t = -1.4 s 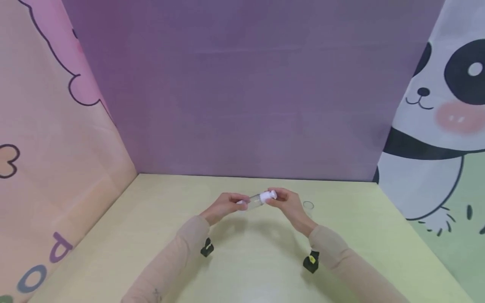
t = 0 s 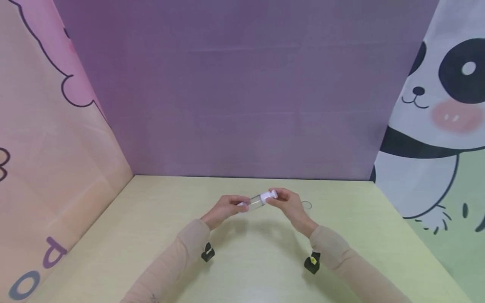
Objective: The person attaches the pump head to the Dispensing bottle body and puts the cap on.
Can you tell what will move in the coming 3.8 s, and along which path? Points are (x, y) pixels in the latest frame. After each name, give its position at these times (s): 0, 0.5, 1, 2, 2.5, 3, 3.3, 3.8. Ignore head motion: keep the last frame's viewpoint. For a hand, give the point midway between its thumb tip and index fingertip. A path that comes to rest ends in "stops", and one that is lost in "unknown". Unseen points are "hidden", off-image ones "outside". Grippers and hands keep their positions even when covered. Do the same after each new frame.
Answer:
clear dispensing bottle body: (252, 203) (251, 203) (253, 204) (252, 204) (252, 205) (249, 197) (246, 192) (246, 193)
white pump head: (269, 196) (269, 196) (270, 197) (270, 198) (269, 197) (265, 191) (262, 187) (261, 187)
left hand: (251, 204) (251, 204) (252, 205) (252, 206) (251, 206) (248, 198) (246, 192) (246, 193)
right hand: (269, 194) (269, 194) (268, 195) (268, 194) (268, 195) (263, 189) (260, 184) (260, 185)

